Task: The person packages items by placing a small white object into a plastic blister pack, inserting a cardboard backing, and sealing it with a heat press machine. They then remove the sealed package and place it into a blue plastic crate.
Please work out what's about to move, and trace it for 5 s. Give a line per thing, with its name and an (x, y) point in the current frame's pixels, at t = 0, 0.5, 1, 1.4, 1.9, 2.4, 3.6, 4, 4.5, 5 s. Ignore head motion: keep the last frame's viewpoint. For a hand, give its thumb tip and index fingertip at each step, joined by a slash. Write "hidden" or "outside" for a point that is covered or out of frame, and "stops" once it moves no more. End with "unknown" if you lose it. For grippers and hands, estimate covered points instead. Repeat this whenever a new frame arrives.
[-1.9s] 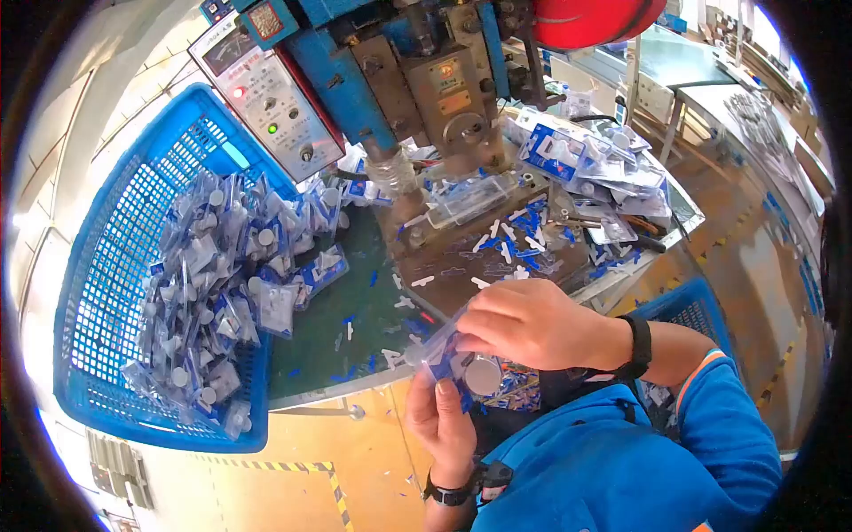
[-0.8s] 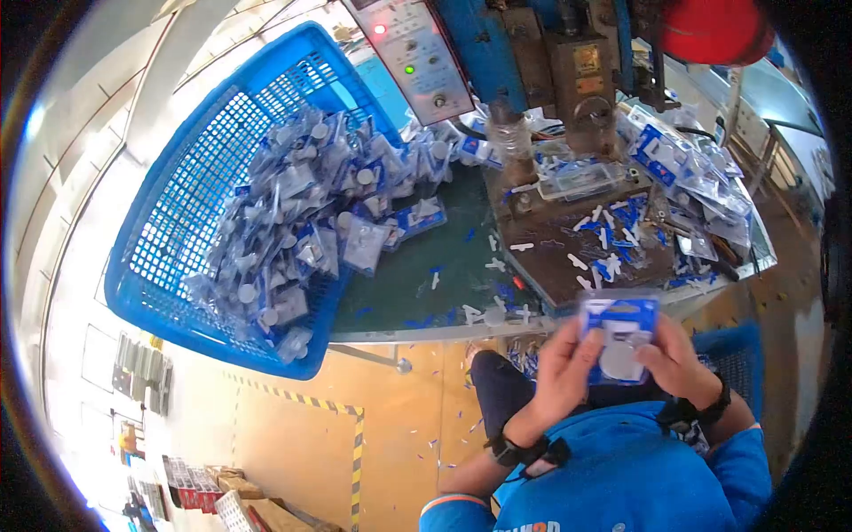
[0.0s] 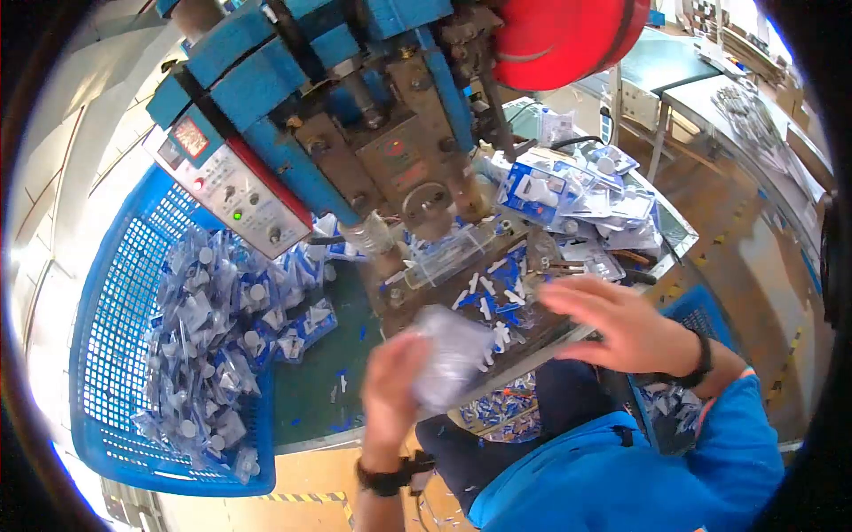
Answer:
clear blister pack with blue card: (447, 356) (470, 270) (462, 263) (459, 263) (455, 263) (455, 263) (473, 307) (434, 380) (441, 426) (431, 428)
left hand: (415, 369)/(424, 348) (472, 335)/(453, 296) (459, 319)/(451, 291) (460, 320)/(448, 289) (460, 318)/(448, 287) (461, 319)/(447, 288) (489, 358)/(472, 323) (413, 406)/(428, 366) (417, 426)/(432, 392) (424, 423)/(435, 401)
right hand: (561, 354)/(539, 299) (510, 294)/(494, 282) (502, 289)/(485, 272) (497, 288)/(484, 272) (500, 289)/(483, 270) (497, 289)/(482, 272) (515, 347)/(506, 336) (481, 378)/(469, 343) (465, 399)/(453, 392) (444, 417)/(449, 406)

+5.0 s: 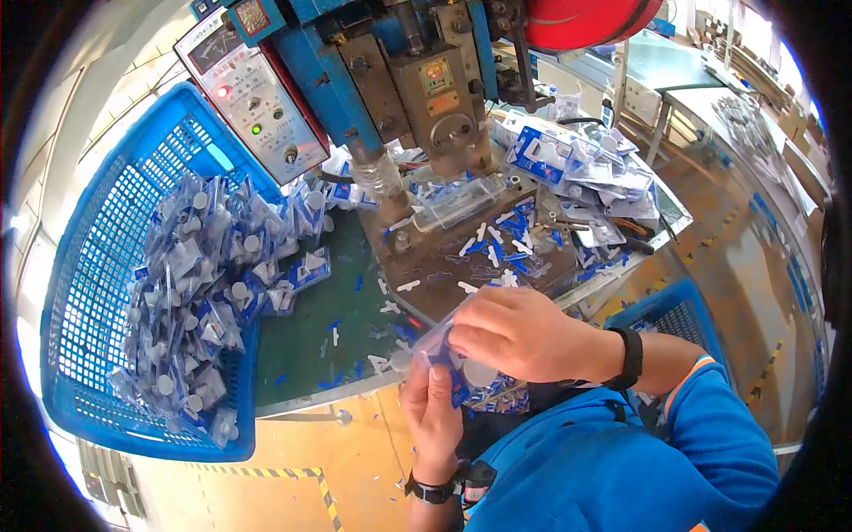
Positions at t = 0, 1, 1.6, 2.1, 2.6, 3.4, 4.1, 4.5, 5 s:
clear blister pack with blue card: (450, 359) (446, 362) (429, 360) (457, 374) (454, 378) (443, 364) (397, 369) (439, 362) (467, 329)
left hand: (433, 366)/(443, 344) (414, 373)/(423, 346) (393, 378)/(405, 347) (435, 386)/(440, 362) (435, 383)/(439, 367) (442, 387)/(435, 362) (387, 406)/(365, 383) (401, 375)/(412, 332) (443, 371)/(444, 337)
right hand: (459, 353)/(467, 339) (462, 358)/(456, 331) (474, 395)/(452, 324) (479, 358)/(482, 346) (482, 368)/(483, 354) (462, 385)/(463, 369) (471, 360)/(476, 352) (480, 414)/(466, 379) (500, 391)/(489, 385)

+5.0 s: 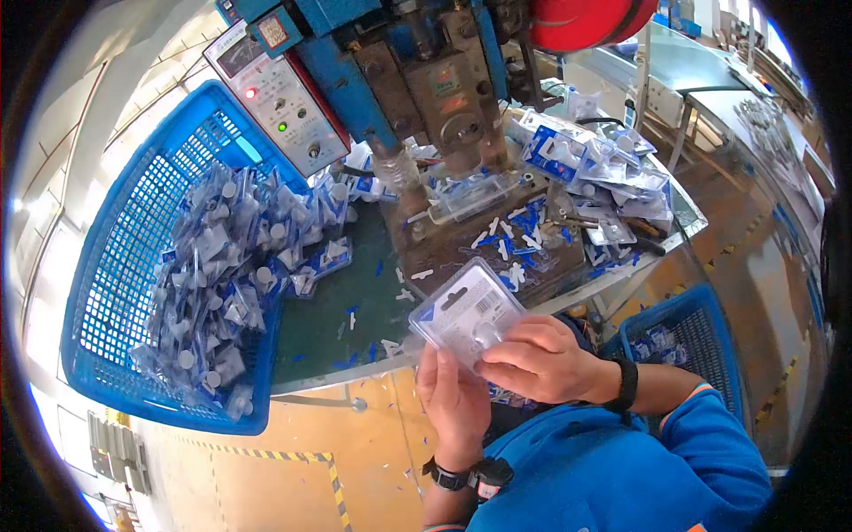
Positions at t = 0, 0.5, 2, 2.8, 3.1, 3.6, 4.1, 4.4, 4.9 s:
clear blister pack with blue card: (330, 257) (330, 257) (342, 250) (546, 350) (519, 204) (492, 190) (490, 186) stops
left hand: (444, 353)/(447, 322) (445, 345)/(450, 316) (338, 276)/(328, 248) (508, 339)/(519, 311) (430, 278)/(408, 242) (478, 255)/(479, 231) stops
right hand: (498, 377)/(486, 369) (498, 377)/(488, 369) (745, 383)/(735, 378) (563, 332)/(541, 326) (562, 252)/(553, 232) (526, 244)/(521, 229) (526, 241)/(523, 229) (522, 237)/(519, 225) (520, 235)/(518, 220)

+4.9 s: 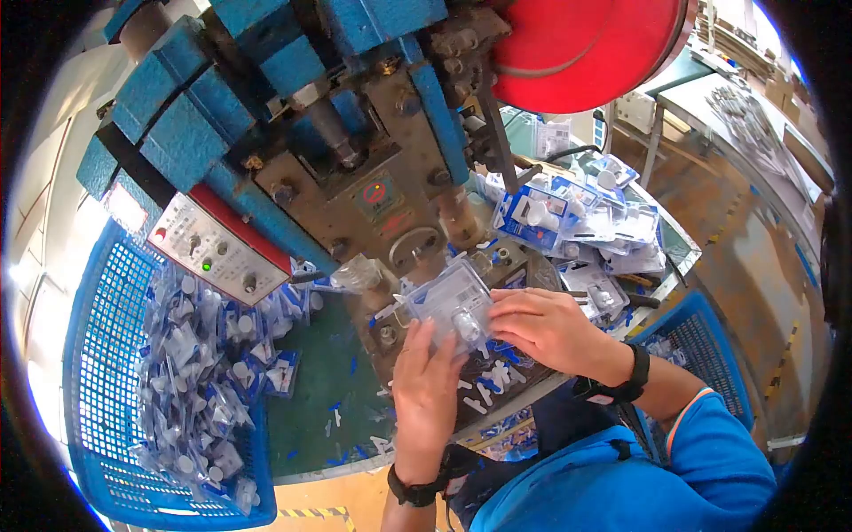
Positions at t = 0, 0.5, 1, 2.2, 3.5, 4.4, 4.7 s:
clear blister pack with blue card: (451, 307) (452, 309) (451, 309) (444, 298) (452, 436) (432, 432) (427, 437)
left hand: (456, 360)/(451, 336) (456, 359)/(449, 335) (457, 359)/(449, 335) (452, 356)/(441, 327) (417, 450)/(423, 435) (416, 462)/(421, 441) (409, 470)/(418, 446)
right hand: (499, 338)/(496, 325) (498, 339)/(497, 325) (497, 339)/(495, 325) (502, 331)/(490, 317) (485, 417)/(468, 399) (427, 459)/(429, 463) (425, 454)/(432, 461)

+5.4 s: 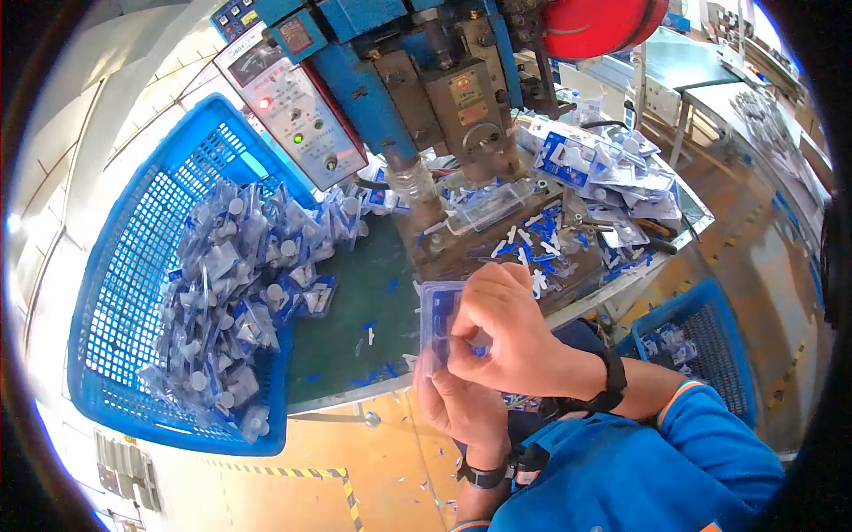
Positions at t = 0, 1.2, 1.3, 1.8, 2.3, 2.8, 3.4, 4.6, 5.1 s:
clear blister pack with blue card: (450, 327) (451, 345) (452, 348) (429, 341) (672, 319) hidden hidden hidden hidden
large blue plastic crate of blister packs: (186, 282) (186, 282) (186, 282) (186, 282) (186, 282) (181, 291) (181, 302) (187, 295) (187, 295)
bunch of blue and clear blister packs: hidden hidden hidden hidden hidden hidden hidden (344, 211) (330, 288)
left hand: (432, 372)/(438, 341) (427, 386)/(436, 357) (427, 386)/(436, 355) (385, 378)/(390, 345) (369, 372)/(361, 360) (265, 439)/(239, 436) (264, 462)/(240, 454) (366, 184)/(347, 192) (343, 303)/(326, 314)
right hand: (455, 343)/(470, 337) (459, 363)/(452, 351) (464, 367)/(453, 354) (524, 404)/(520, 383) (694, 314)/(688, 292) (670, 295)/(667, 279) (660, 293)/(659, 281) (678, 388)/(678, 376) (628, 372)/(622, 357)

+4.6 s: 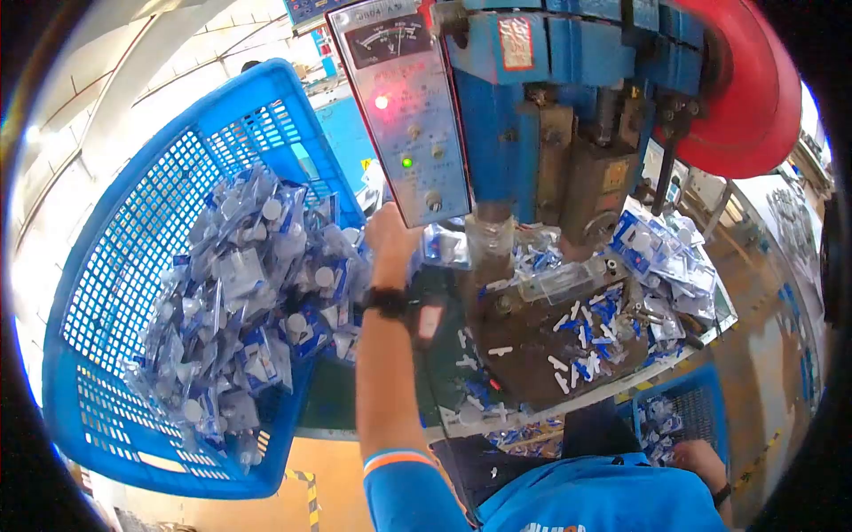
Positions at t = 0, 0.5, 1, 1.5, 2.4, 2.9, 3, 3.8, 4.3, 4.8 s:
bunch of blue and clear blister packs: (397, 239) (370, 325) (351, 337) stops
handful of blue and clear blister packs: hidden hidden hidden (387, 200) (418, 258) (431, 302) stops
clear blister pack with blue card: hidden hidden hidden hidden hidden hidden hidden (432, 342) (604, 427) (589, 299)
left hand: (428, 216)/(401, 217) (382, 344)/(357, 350) (420, 244)/(422, 228) (439, 249)/(437, 235) (418, 281)/(402, 240) (427, 356)/(417, 310) (445, 360)/(425, 309) (377, 345)/(380, 337) (593, 377)/(596, 356) (579, 358)/(585, 321)
right hand: (672, 467)/(673, 456) (634, 448)/(631, 433) (650, 460)/(651, 447) (648, 460)/(649, 444) (625, 458)/(621, 445) (641, 457)/(635, 442) (653, 458)/(648, 441) (741, 443)/(743, 439) (675, 409)/(669, 392) (619, 325)/(612, 307)

